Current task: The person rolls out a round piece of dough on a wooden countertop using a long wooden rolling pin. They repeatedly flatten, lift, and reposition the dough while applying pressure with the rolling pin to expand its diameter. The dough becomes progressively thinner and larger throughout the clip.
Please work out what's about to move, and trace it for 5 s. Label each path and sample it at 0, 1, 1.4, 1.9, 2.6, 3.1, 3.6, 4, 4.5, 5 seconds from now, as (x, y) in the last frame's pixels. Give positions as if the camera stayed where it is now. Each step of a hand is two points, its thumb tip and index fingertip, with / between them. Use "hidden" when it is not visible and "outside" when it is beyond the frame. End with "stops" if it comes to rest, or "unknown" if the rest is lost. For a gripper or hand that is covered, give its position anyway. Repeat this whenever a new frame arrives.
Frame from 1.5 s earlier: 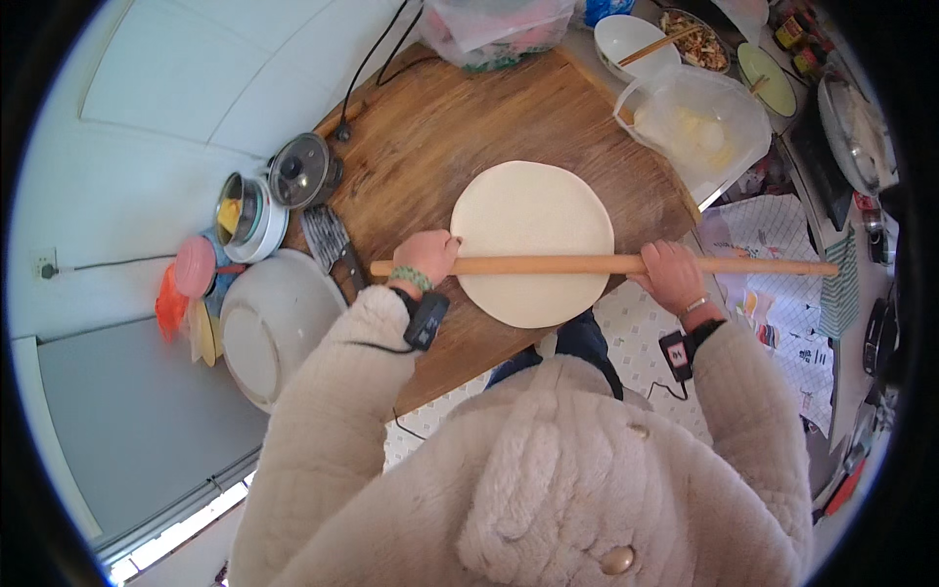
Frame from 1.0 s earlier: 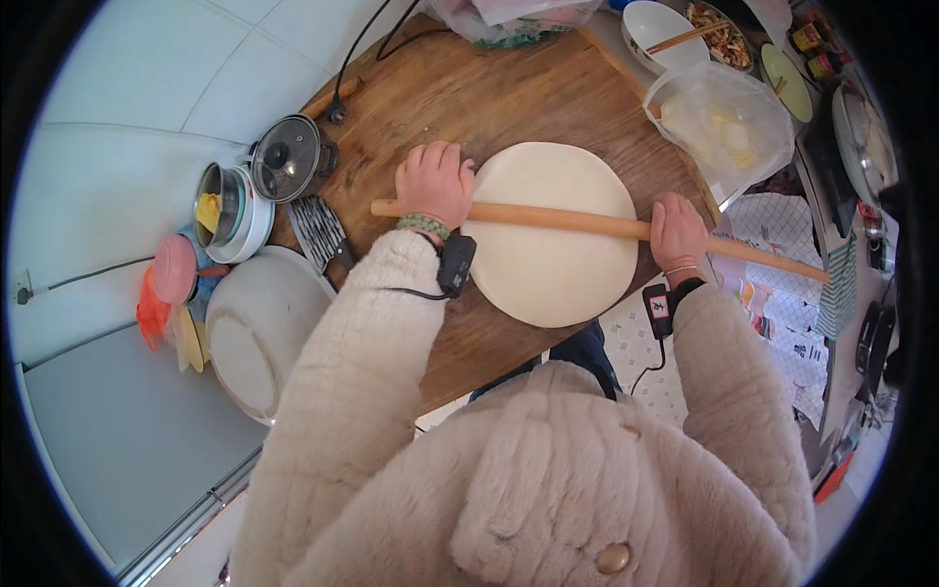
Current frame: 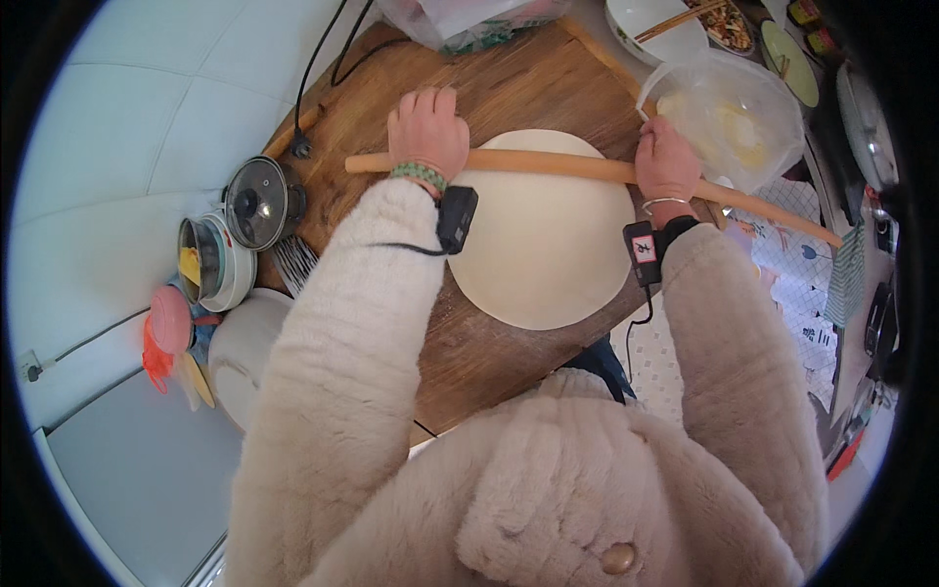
long wooden rolling pin: (590, 167) (599, 163) (596, 318) (586, 283) (588, 189) (594, 169) (592, 138) (604, 276) (582, 257) (585, 224)
round sheet of dough: (540, 229) (537, 216) (537, 268) (542, 259) (541, 239) (538, 233) (531, 228) (534, 252) (538, 240) (539, 242)
left hand: (455, 126)/(453, 99) (475, 136)/(461, 137) (445, 314)/(437, 303) (450, 263)/(444, 233) (453, 143)/(447, 123) (457, 111)/(450, 100) (465, 77)/(447, 83) (441, 248)/(430, 259) (438, 200)/(425, 182) (442, 174)/(438, 153)
right hand: (646, 141)/(648, 142) (610, 168)/(624, 162) (651, 311)/(663, 302) (671, 242)/(670, 237) (661, 156)/(663, 156) (647, 135)/(650, 134) (601, 116)/(611, 115) (633, 288)/(651, 270) (669, 206)/(675, 210) (663, 178)/(667, 188)

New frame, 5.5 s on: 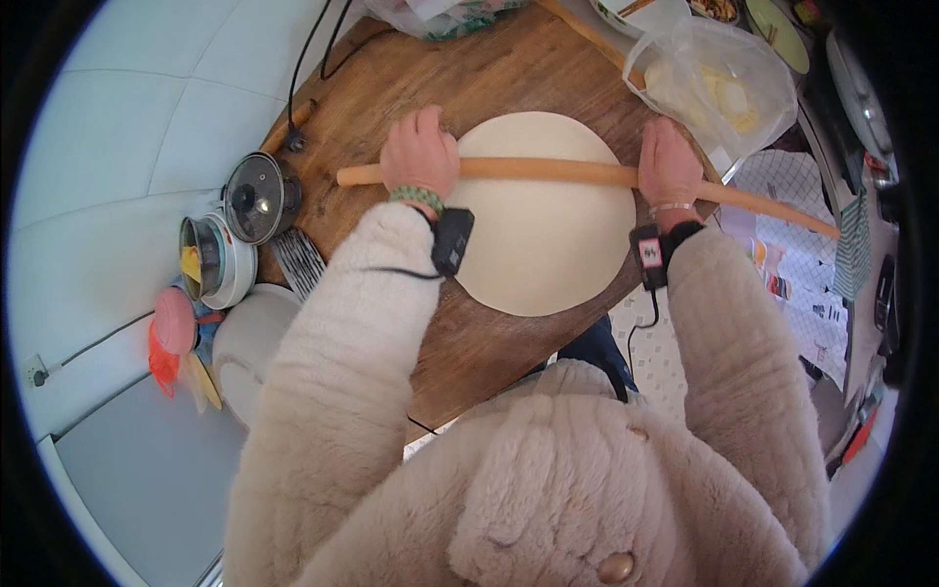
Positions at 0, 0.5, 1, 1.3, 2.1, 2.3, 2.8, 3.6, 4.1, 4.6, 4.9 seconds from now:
long wooden rolling pin: (584, 172) (591, 157) (595, 138) (605, 256) (578, 217) (585, 182) (579, 152) (580, 119) (601, 190) (665, 298) (706, 207)
round sheet of dough: (537, 214) (537, 207) (538, 197) (532, 230) (535, 227) (538, 218) (535, 209) (531, 194) (536, 208) (536, 208) (547, 200)
left hand: (441, 134)/(437, 111) (451, 121)/(449, 109) (473, 96)/(460, 99) (439, 240)/(429, 246) (442, 192)/(439, 162) (439, 131)/(432, 110) (441, 109)/(440, 95) (442, 71)/(443, 65) (437, 180)/(421, 188) (456, 256)/(469, 260) (527, 243)/(520, 244)
right hand: (646, 126)/(654, 138) (631, 123)/(642, 137) (605, 129)/(625, 132) (654, 264)/(671, 247) (655, 193)/(658, 192) (662, 140)/(668, 143) (654, 118)/(659, 116) (634, 86)/(638, 82) (637, 203)/(652, 189) (748, 342)/(763, 337) (756, 327)/(770, 324)

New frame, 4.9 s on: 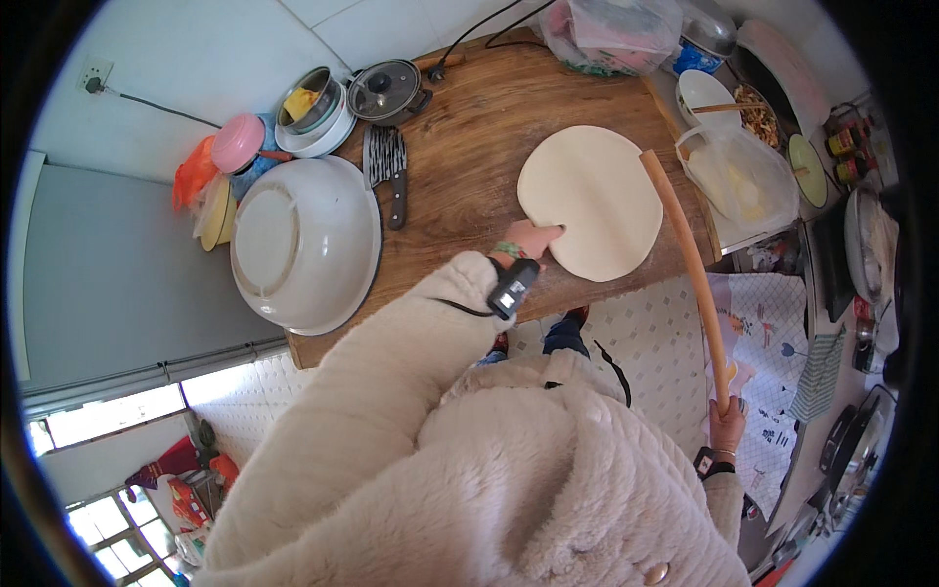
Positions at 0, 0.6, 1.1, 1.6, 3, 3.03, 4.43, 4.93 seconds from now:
long wooden rolling pin: (701, 286) (687, 264) (668, 248) (618, 225) (522, 256) (522, 256) (565, 266) (543, 262)
round sheet of dough: (591, 203) (501, 217) (565, 203) (560, 210) stops
left hand: (560, 233)/(552, 236) (508, 162)/(508, 160) (575, 279)/(580, 268) (504, 219)/(498, 165) (492, 264)/(504, 240) (492, 264)/(503, 240) (487, 257)/(499, 239) (487, 265)/(501, 239)
right hand: (712, 402)/(726, 404) (696, 379)/(708, 382) (698, 361)/(714, 361) (663, 265)/(680, 254) (511, 204)/(524, 166) (511, 203)/(523, 164) (546, 187)/(546, 150) (510, 205)/(508, 165)

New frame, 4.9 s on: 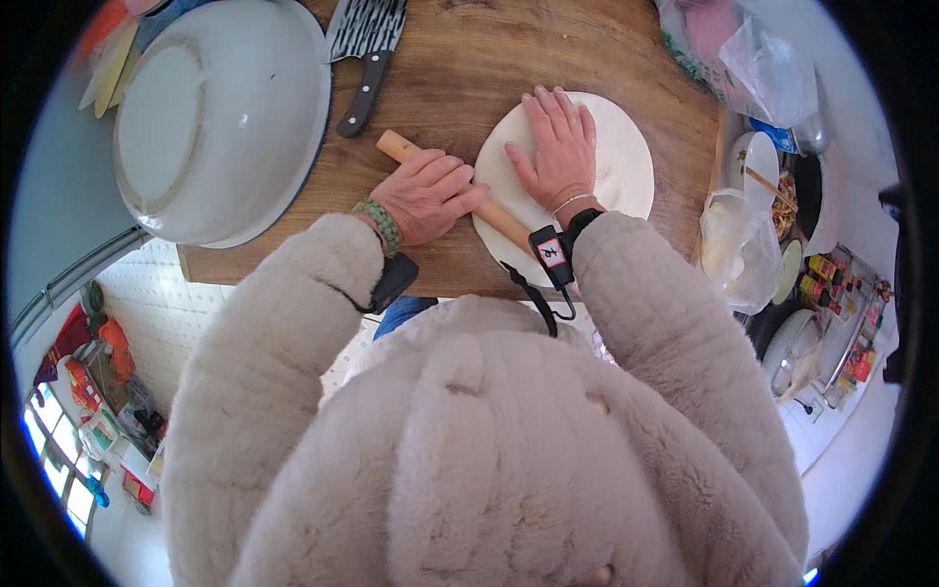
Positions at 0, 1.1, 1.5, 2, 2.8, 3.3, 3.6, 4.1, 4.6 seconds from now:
long wooden rolling pin: (522, 238) (520, 247) (516, 243) (543, 268) (508, 242) (522, 253) (522, 253) (550, 273) (545, 267)
left hand: (450, 208)/(484, 190) (450, 206)/(468, 191) (443, 212)/(463, 191) (440, 212)/(458, 193) (438, 214)/(457, 189) (437, 214)/(458, 188) (437, 216)/(458, 192) stops
right hand: (508, 146)/(529, 98) (490, 185)/(490, 134) (483, 180)/(487, 131) (518, 160)/(531, 105) (490, 147)/(507, 98) (497, 169)/(507, 116) (507, 169)/(515, 116) (545, 113)/(564, 74) (519, 97)/(544, 64)

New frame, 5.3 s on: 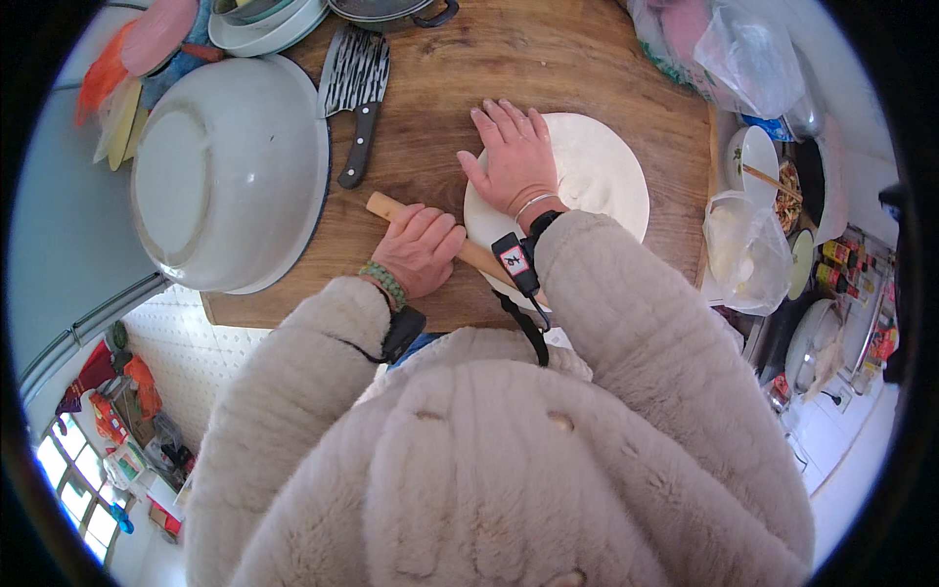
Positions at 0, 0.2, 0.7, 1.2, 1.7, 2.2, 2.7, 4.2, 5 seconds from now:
long wooden rolling pin: (491, 264) (543, 291) (537, 290) (546, 294) (503, 268) (497, 269) (534, 292) (511, 269) (531, 282)
right hand: (463, 154)/(477, 110) (480, 152)/(494, 104) (489, 162)/(503, 116) (522, 150)/(540, 104) (480, 177)/(491, 128) (457, 217)/(464, 165) (501, 155)/(515, 105) (484, 201)/(491, 149) (508, 186)/(516, 133)

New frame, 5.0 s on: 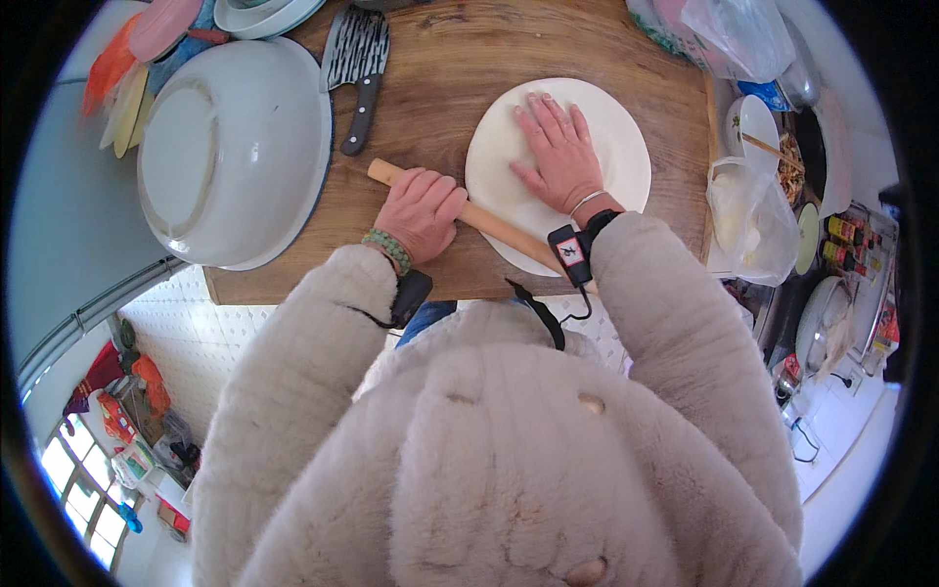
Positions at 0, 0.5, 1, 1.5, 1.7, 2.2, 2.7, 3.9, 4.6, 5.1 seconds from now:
long wooden rolling pin: (536, 249) (537, 258) (573, 284) (573, 274) (577, 271) (585, 273) (598, 269) (622, 203) (638, 223) (614, 253)
round sheet of dough: (558, 175) (558, 175) (558, 175) (558, 175) (558, 175) (558, 175) (558, 175) (545, 166) (565, 139) (561, 163)
left hand: (446, 220)/(463, 191) (431, 216)/(448, 187) (420, 216)/(438, 186) (437, 216)/(452, 188) (445, 214)/(460, 186) (465, 213)/(470, 186) (452, 253)/(439, 238) (472, 197)/(465, 197) (603, 150)/(607, 121) (529, 225)/(561, 184)
right hand: (509, 155)/(515, 103) (533, 137)/(538, 103) (731, 204)/(731, 196) (762, 231)/(755, 219) (736, 220)/(723, 208) (715, 173)/(703, 172) (691, 164)/(680, 154) (650, 247)/(657, 235) (646, 244)/(654, 219) (538, 235)/(575, 193)

